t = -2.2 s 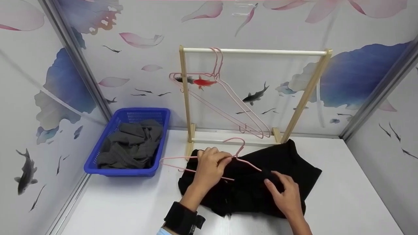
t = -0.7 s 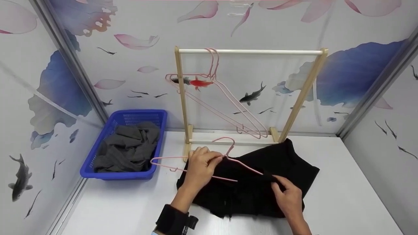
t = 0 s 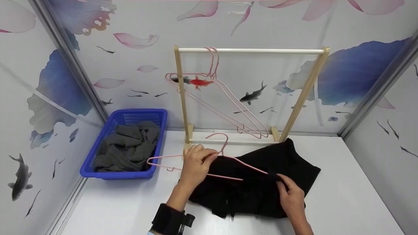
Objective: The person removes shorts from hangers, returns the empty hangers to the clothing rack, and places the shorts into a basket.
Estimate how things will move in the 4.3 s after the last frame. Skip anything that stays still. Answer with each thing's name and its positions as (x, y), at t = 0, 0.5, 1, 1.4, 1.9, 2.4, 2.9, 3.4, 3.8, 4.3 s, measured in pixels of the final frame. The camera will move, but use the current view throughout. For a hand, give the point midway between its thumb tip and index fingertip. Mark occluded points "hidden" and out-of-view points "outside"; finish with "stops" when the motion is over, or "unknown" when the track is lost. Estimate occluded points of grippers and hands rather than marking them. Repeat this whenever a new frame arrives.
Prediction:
pink wire hanger: (217, 166) (216, 163) (215, 160) (214, 161) (209, 160) (211, 158) (207, 155) (209, 156) (212, 154) (227, 162)
left hand: (222, 155) (221, 151) (219, 149) (217, 148) (213, 146) (217, 150) (215, 146) (216, 146) (220, 146) (233, 152)

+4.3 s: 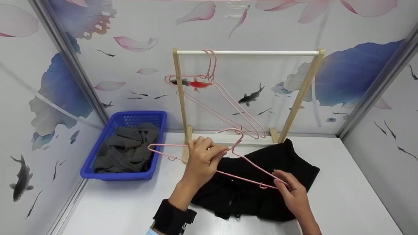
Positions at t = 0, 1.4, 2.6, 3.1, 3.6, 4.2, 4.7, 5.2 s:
pink wire hanger: (225, 163) (240, 144) (233, 124) (229, 112) (225, 102) (212, 96) (208, 95) (208, 98)
left hand: (230, 152) (221, 153) (210, 156) (208, 148) stops
right hand: (277, 175) (289, 178) (283, 158) (280, 147) (274, 136) (261, 125) (252, 121) (249, 124)

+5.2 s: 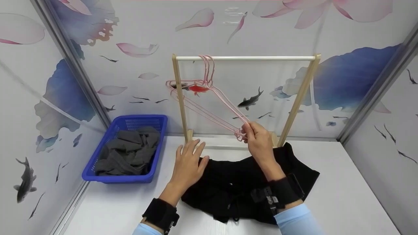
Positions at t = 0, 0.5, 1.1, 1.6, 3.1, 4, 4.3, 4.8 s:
left hand: (210, 149) (213, 153) (220, 158) (227, 165) (245, 184) (243, 185) (241, 185) (239, 192)
right hand: (247, 128) (251, 134) (266, 147) (272, 155) (274, 172) (275, 175) stops

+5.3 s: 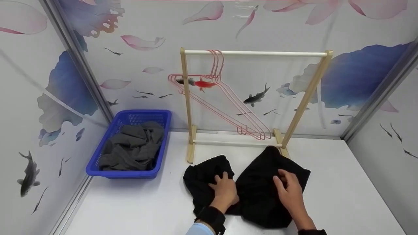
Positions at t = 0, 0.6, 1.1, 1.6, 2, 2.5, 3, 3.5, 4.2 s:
black shorts: (247, 188) (240, 190) (228, 185) (223, 178) (215, 174) (204, 170) (197, 164) (187, 153) (172, 137)
left hand: (237, 192) (223, 183) (210, 172) (205, 168) (201, 163) (193, 159) (186, 152) (175, 143) (161, 127)
right hand: (279, 173) (272, 175) (270, 178) (262, 177) (257, 175) (253, 176) (247, 176) (239, 175) (234, 174)

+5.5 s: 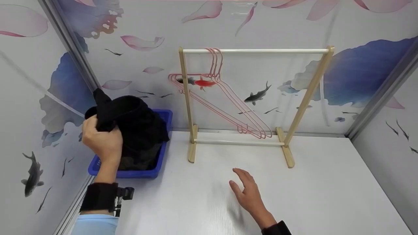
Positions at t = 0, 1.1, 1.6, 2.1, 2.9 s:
black shorts: (131, 125) (139, 142) (138, 143) (137, 143) (135, 144)
left hand: (113, 119) (142, 139) (152, 143) (157, 146) (157, 154)
right hand: (234, 174) (236, 176) (235, 176) (238, 177) (250, 173)

